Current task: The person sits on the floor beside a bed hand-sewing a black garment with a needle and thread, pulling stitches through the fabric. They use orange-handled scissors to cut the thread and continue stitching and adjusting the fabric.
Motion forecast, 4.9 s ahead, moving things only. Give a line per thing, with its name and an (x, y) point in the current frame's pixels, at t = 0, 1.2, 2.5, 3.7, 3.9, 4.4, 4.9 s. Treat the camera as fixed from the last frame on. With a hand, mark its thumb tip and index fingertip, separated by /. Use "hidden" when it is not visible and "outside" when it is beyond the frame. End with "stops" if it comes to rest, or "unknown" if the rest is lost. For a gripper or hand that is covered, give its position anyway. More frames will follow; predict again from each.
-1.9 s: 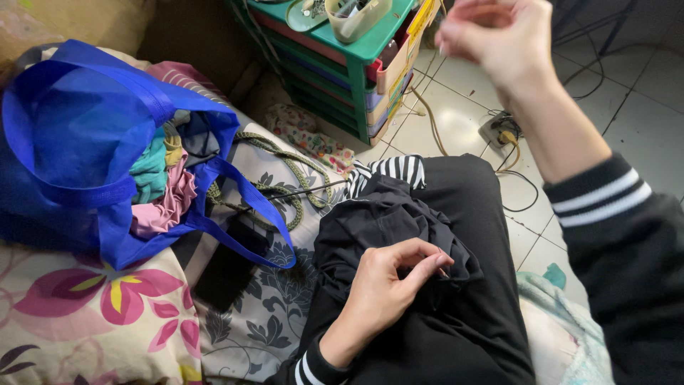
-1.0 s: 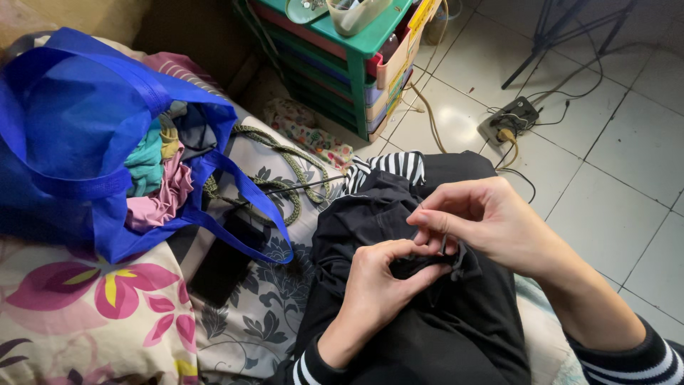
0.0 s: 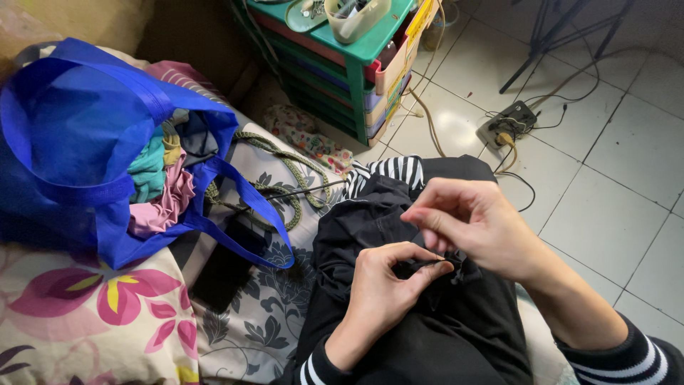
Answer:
sewing needle with thread: (438, 253) (455, 173) (594, 66) (410, 252) (409, 252) (408, 253) (405, 257)
left hand: (447, 266)/(436, 257) (434, 261)/(432, 254) (396, 272)/(392, 260) (391, 258)/(392, 254) (391, 257)/(392, 253) (390, 257)/(391, 253) (394, 263)/(390, 250)
right hand: (419, 214)/(413, 224) (462, 171)/(449, 179) (606, 60)/(587, 65) (432, 265)/(427, 250) (433, 267)/(427, 250) (432, 268)/(425, 253) (424, 272)/(423, 256)

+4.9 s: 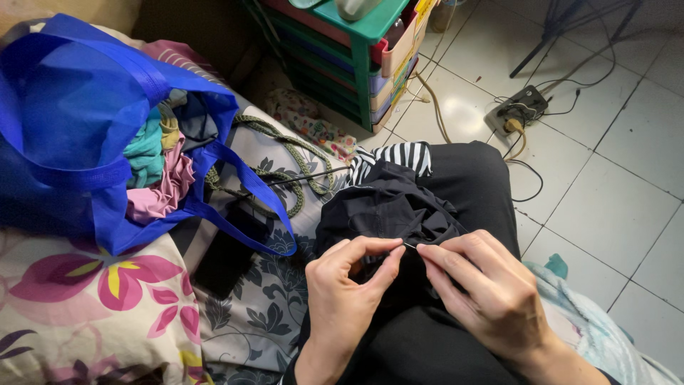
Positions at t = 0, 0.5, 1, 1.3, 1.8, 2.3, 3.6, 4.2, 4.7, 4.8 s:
black garment: (390, 217) (390, 216) (389, 216) (389, 216) (384, 215) (414, 209) (385, 202) (385, 205) (392, 207) (393, 207)
sewing needle with thread: (410, 246) (414, 250) (409, 244) (411, 250) (414, 226) (475, 176) (412, 222) (414, 201) (423, 169) (425, 155)
left hand: (398, 251)/(394, 238) (406, 261)/(404, 248) (405, 253)/(401, 248) (405, 252)/(398, 249) (408, 257)/(399, 248) (408, 219)/(398, 215) (407, 239)/(403, 224) (406, 240)/(405, 228) (416, 242)/(416, 229) (416, 244)/(416, 230)
right hand: (430, 262)/(429, 245) (423, 259)/(428, 246) (419, 257)/(422, 247) (424, 257)/(428, 247) (442, 223)/(437, 215) (477, 170)/(474, 167) (423, 218)/(409, 212) (423, 199)/(416, 205) (429, 162)/(410, 138) (429, 149)/(409, 118)

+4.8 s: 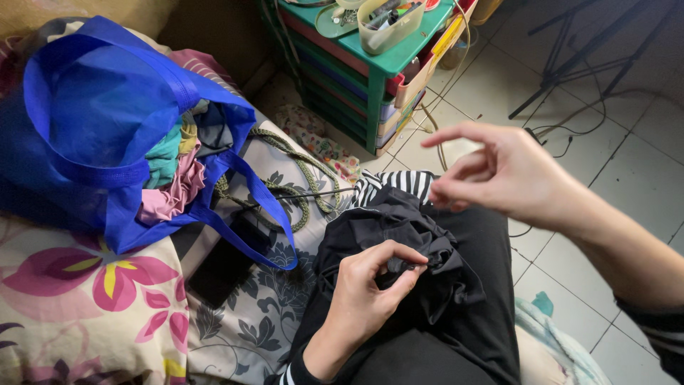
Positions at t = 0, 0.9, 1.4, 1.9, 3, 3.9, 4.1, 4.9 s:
sewing needle with thread: (433, 187) hidden hidden hidden (471, 192) (430, 271) (431, 270) (424, 275)
left hand: (416, 271)/(417, 257) (432, 274)/(412, 246) (438, 279)/(418, 244) (440, 283)/(439, 271) (418, 283)/(421, 268) (411, 276)/(411, 267) stops
right hand: (438, 182)/(420, 151) (466, 39)/(483, 5) (399, 61)/(392, 47) (424, 39)/(431, 13) (492, 179)/(490, 166) (444, 283)/(449, 265) (443, 281)/(449, 268) (438, 287)/(444, 276)

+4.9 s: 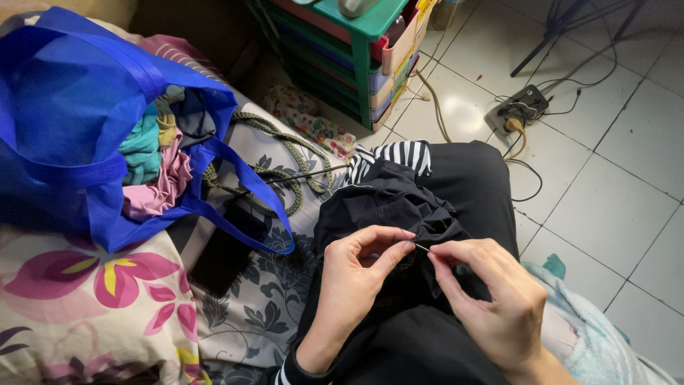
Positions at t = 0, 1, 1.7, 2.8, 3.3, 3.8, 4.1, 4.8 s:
sewing needle with thread: (422, 247) (423, 246) (422, 243) (419, 240) (418, 231) stops
right hand: (438, 258)/(442, 246) (435, 259)/(440, 250) (438, 253)/(445, 237) (439, 241)/(431, 207) (429, 222)/(426, 224) (427, 210)/(419, 211) (425, 219)/(418, 229) (481, 183)/(480, 201)

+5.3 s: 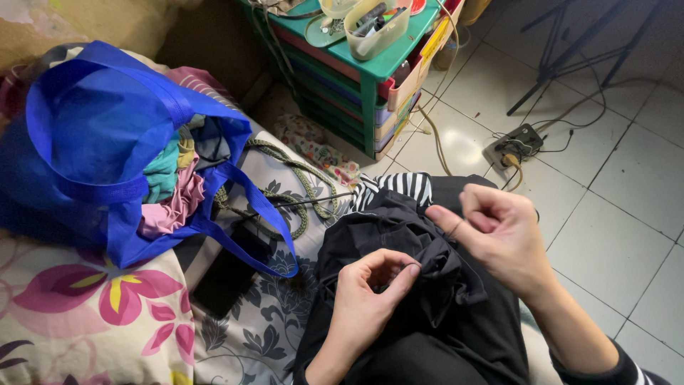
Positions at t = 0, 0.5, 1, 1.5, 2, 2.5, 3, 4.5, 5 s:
sewing needle with thread: (420, 264) (430, 270) (420, 261) (492, 131) (455, 99) (447, 73) (450, 46) hidden hidden
left hand: (415, 269)/(416, 270) (425, 277)/(426, 273) (422, 270)/(422, 266) (421, 269)/(424, 266) (422, 273)/(426, 266) (425, 275)/(424, 264) (427, 282)/(428, 268) (449, 309)/(439, 302) (415, 295)/(413, 287)
right hand: (437, 215)/(492, 229) (409, 225)/(397, 186) (435, 262)/(431, 256) (510, 133)/(498, 134) (464, 97)/(478, 82) (459, 74)/(475, 56) (451, 39)/(467, 22) outside (480, 160)/(480, 155)

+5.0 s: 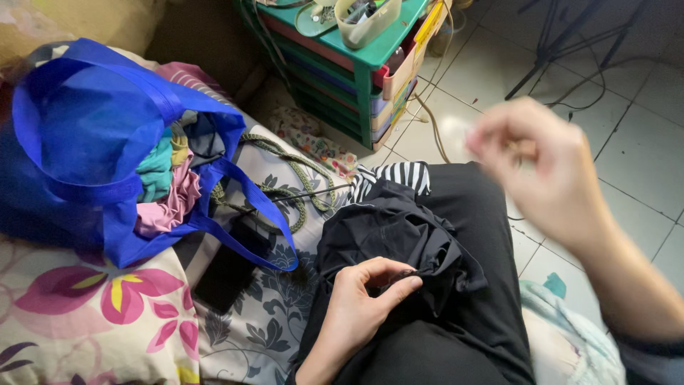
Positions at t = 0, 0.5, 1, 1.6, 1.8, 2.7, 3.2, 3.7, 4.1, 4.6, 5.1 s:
black garment: (398, 236) (390, 236) (389, 240) (390, 240) (389, 240) (390, 239) (389, 237) (388, 236) (385, 234) (382, 230) (380, 230)
sewing needle with thread: hidden (425, 271) (416, 280) (417, 277) (416, 277) (408, 270) (415, 278) (416, 270) (414, 265) (404, 258) (412, 244)
left hand: (415, 283)/(413, 276) (413, 288)/(410, 266) (405, 285)/(408, 274) (405, 283)/(407, 273) (407, 284)/(407, 273) (407, 285)/(410, 278) (403, 273)/(410, 272) (404, 269)/(406, 269) (405, 268)/(405, 265) (406, 265)/(404, 259) (415, 270)/(409, 254)
right hand: (476, 146)/(475, 141) (442, 288)/(443, 271) (432, 295)/(433, 278) (431, 295)/(432, 276) (432, 295)/(433, 277) (423, 284)/(429, 271) (439, 272)/(446, 267) (444, 258)/(433, 264) (431, 256)/(402, 248) (407, 263)/(401, 255) (415, 241)/(416, 244)

